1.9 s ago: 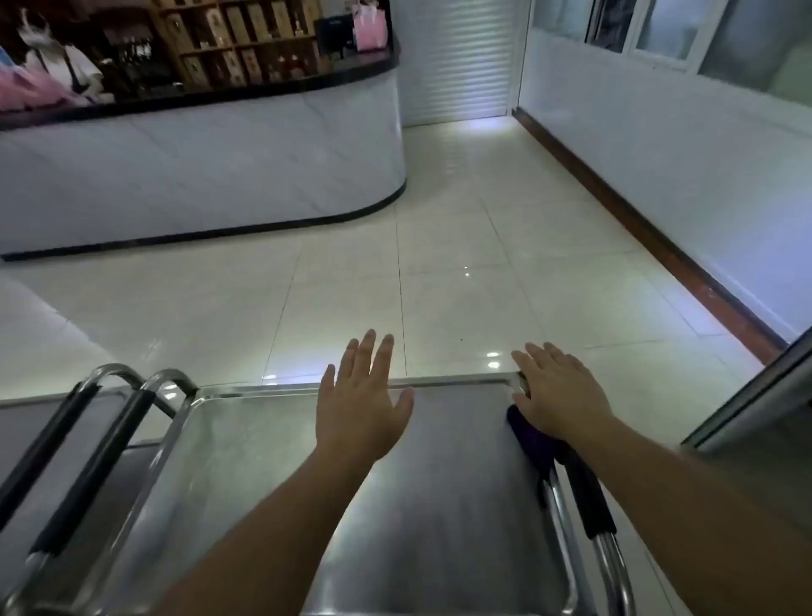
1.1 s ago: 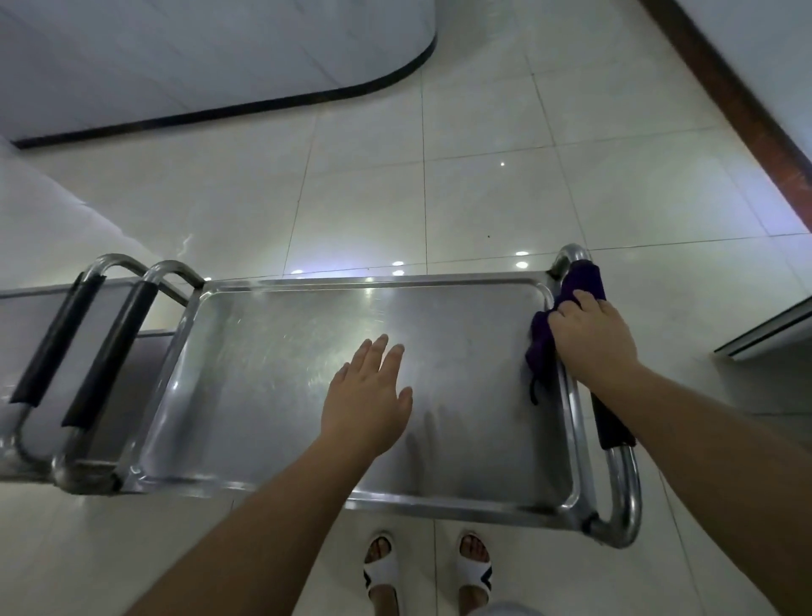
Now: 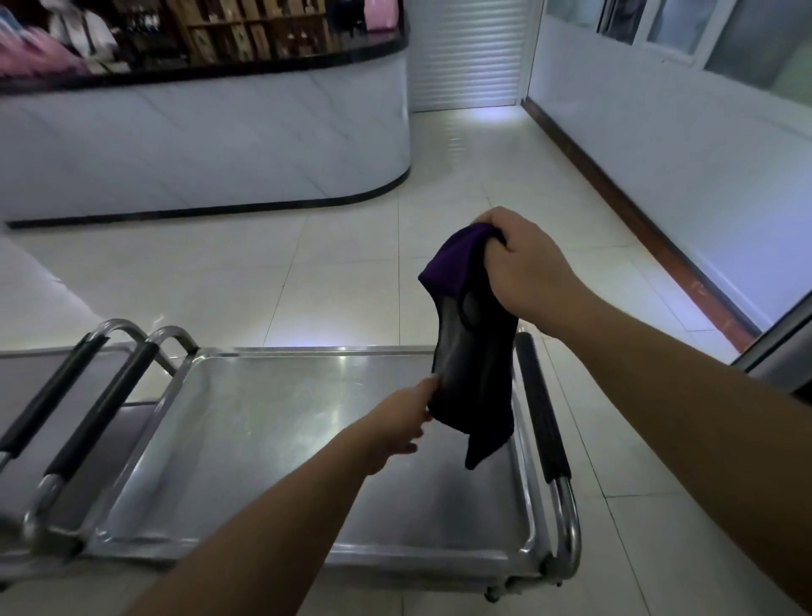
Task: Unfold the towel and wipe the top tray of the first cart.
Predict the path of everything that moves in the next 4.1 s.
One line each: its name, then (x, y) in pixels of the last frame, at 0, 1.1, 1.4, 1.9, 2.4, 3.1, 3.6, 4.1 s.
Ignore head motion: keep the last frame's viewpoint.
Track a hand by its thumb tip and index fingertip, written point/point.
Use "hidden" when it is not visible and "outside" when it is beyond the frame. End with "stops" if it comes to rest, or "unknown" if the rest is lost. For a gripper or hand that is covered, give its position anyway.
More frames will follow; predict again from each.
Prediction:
purple and dark grey towel: (472, 337) (175, 515) (70, 534) (107, 458) (132, 392) (126, 403) (128, 423) (79, 462)
left hand: (437, 375)/(434, 396) (146, 441)/(165, 421) (119, 476)/(149, 446) (109, 440)/(138, 435) (113, 347)/(125, 340) (101, 358)/(123, 358) (122, 441)/(138, 408) (78, 466)/(85, 457)
right hand: (493, 239)/(466, 236) (271, 408)/(266, 434) (100, 450)/(116, 469) (162, 421)/(145, 433) (192, 377)/(190, 363) (164, 390)/(161, 377) (168, 416)/(185, 405) (116, 470)/(128, 465)

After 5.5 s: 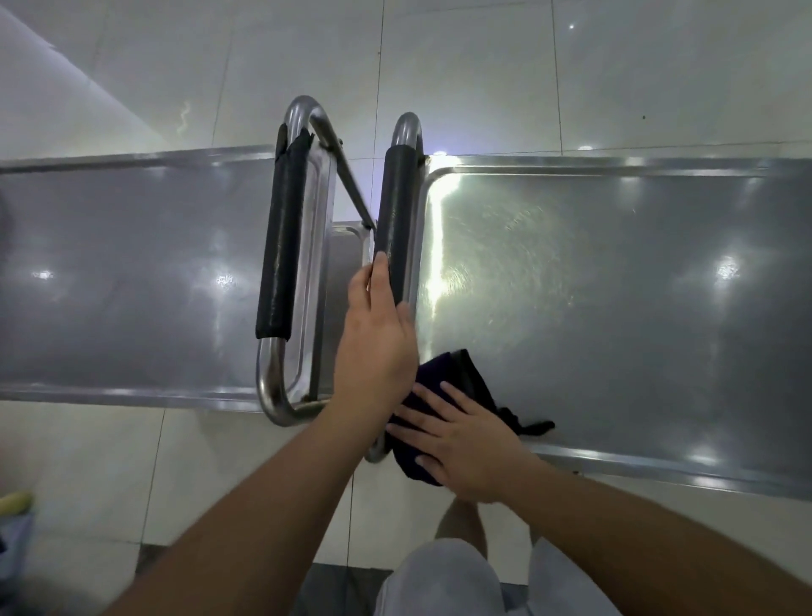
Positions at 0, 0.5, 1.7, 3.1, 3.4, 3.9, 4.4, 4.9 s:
purple and dark grey towel: (447, 413) (456, 254) (540, 196) (544, 259) (731, 227) (494, 349) (596, 259) (563, 410)
left hand: (405, 299)/(379, 251) (405, 298)/(380, 249) (405, 300)/(379, 247) (413, 304)/(393, 254) (416, 304)/(395, 255) (414, 303)/(392, 253) (416, 302)/(395, 250) (421, 302)/(398, 251)
right hand: (417, 458)/(393, 425) (413, 249)/(417, 215) (507, 182)/(531, 150) (512, 268)/(498, 229) (691, 219)/(698, 183) (459, 365)/(445, 325) (553, 249)/(574, 212) (523, 422)/(515, 373)

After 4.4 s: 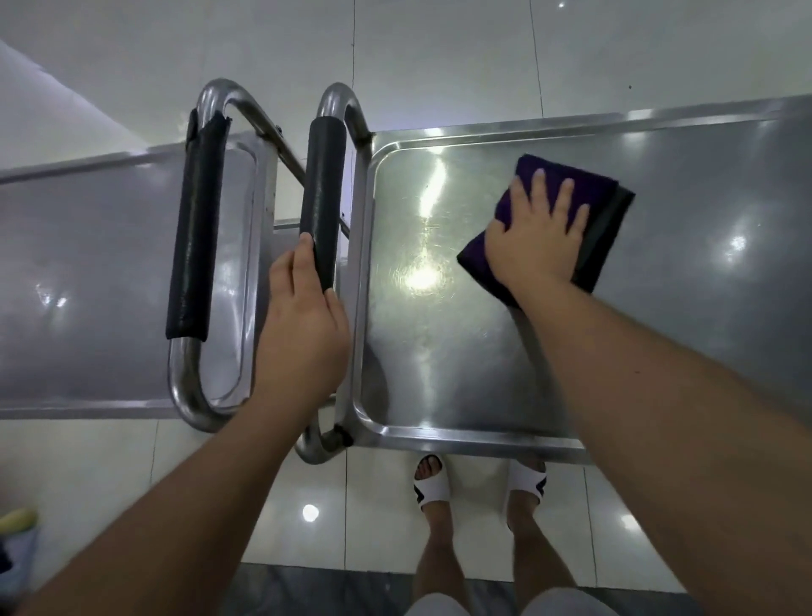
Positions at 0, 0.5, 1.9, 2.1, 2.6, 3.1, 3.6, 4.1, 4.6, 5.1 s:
purple and dark grey towel: (548, 231) (517, 398) (567, 373) (547, 324) (652, 165) (509, 364) (738, 421) (734, 422) (743, 424) (734, 417)
left hand: (331, 287)/(303, 232) (336, 287)/(306, 232) (336, 289)/(307, 236) (337, 288)/(307, 234) (340, 290)/(308, 234) (338, 288)/(307, 234) (341, 289)/(309, 235) (353, 281)/(307, 239) (522, 339)/(500, 281) (648, 371)/(621, 324)
right hand: (500, 224)/(522, 182) (474, 414)/(465, 361) (519, 376)/(517, 327) (510, 340)/(497, 296) (606, 153)/(623, 113) (471, 392)/(450, 350) (680, 428)/(670, 371) (674, 416)/(671, 358) (675, 420)/(677, 361) (687, 424)/(673, 368)

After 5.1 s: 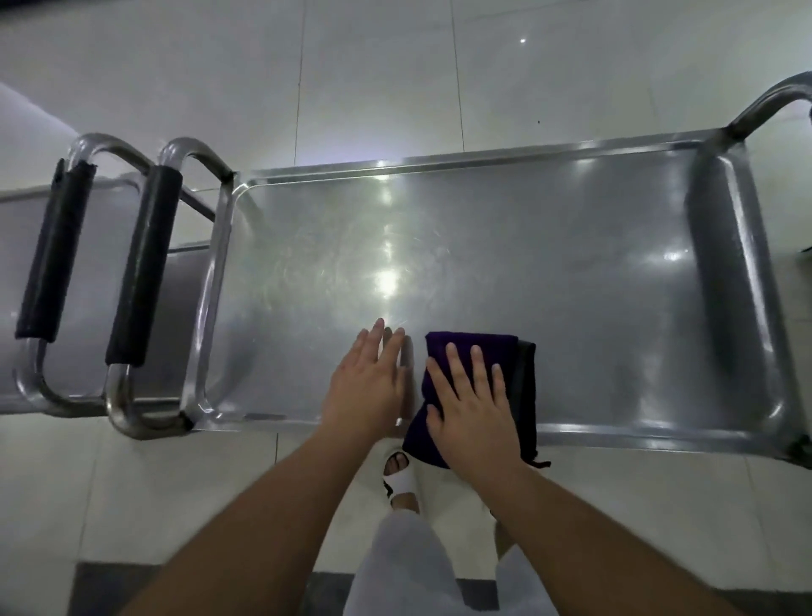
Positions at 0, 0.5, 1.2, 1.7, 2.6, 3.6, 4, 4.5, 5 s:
purple and dark grey towel: (473, 398) (476, 397) (603, 322) (623, 316) (510, 257) (630, 229) (542, 391) (584, 393) (735, 320)
left hand: (407, 362)/(395, 326) (416, 327)/(415, 287) (424, 322)/(409, 285) (422, 327)/(409, 288) stops
right hand: (434, 403)/(439, 360) (439, 405)/(441, 359) (563, 301)/(596, 271) (578, 316)/(595, 277) (472, 255)/(480, 219) (589, 229)/(603, 191) (496, 408)/(500, 357) (542, 412)/(540, 361) (714, 295)/(760, 266)

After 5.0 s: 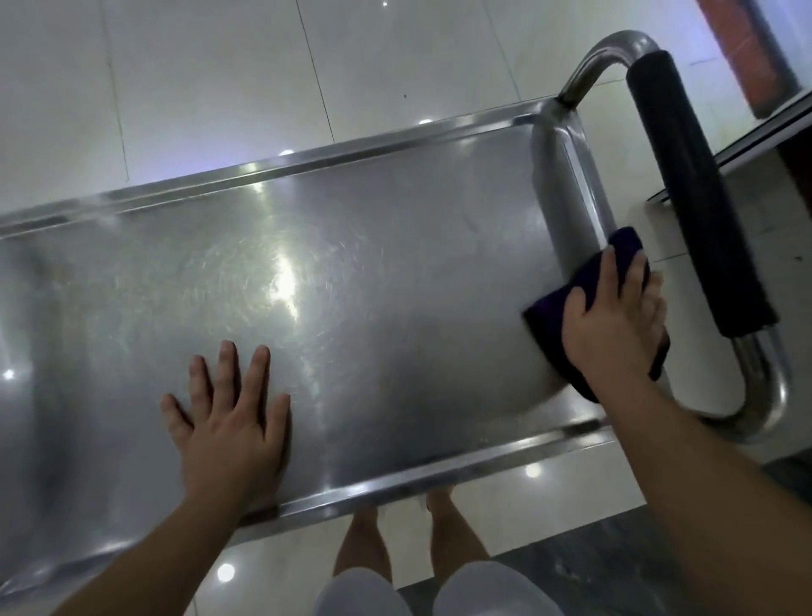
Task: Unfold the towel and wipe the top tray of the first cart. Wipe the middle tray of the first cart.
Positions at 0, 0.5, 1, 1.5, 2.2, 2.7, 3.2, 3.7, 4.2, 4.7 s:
purple and dark grey towel: (600, 315) (555, 290) (537, 156) (317, 213) (557, 338) (401, 410) (383, 463) outside outside outside
left hand: (277, 397)/(254, 350) (280, 398)/(256, 352) (281, 397)/(258, 350) (279, 395)/(256, 349) (278, 395)/(252, 349) (276, 394)/(247, 348) (260, 397)/(254, 349) (218, 557)/(203, 492) outside outside
right hand: (578, 293)/(614, 255) (512, 292)/(518, 245) (502, 137)/(531, 99) (278, 236)/(258, 202) (509, 339)/(529, 291) (354, 423)/(349, 369) (346, 477)/(328, 454) (354, 583)/(317, 598) outside outside

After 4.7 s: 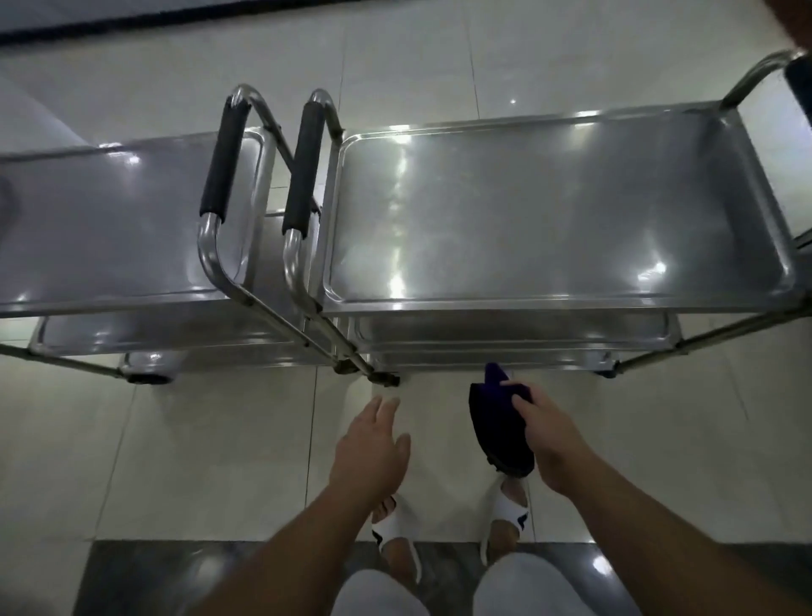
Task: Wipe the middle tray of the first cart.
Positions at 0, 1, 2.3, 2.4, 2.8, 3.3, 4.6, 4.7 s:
purple and dark grey towel: (502, 423) (428, 385) (389, 330) (415, 329) (462, 321) (390, 302) (428, 251) (449, 251)
left hand: (406, 429)/(392, 392) (372, 397)/(360, 378) (344, 342)/(339, 334) stops
right hand: (517, 396)/(497, 387) (439, 370)/(427, 362) (369, 343)/(359, 327) (394, 339)/(386, 320) (434, 318)/(443, 298) (367, 308)/(364, 289) (405, 252)/(408, 237) (426, 252)/(430, 236)

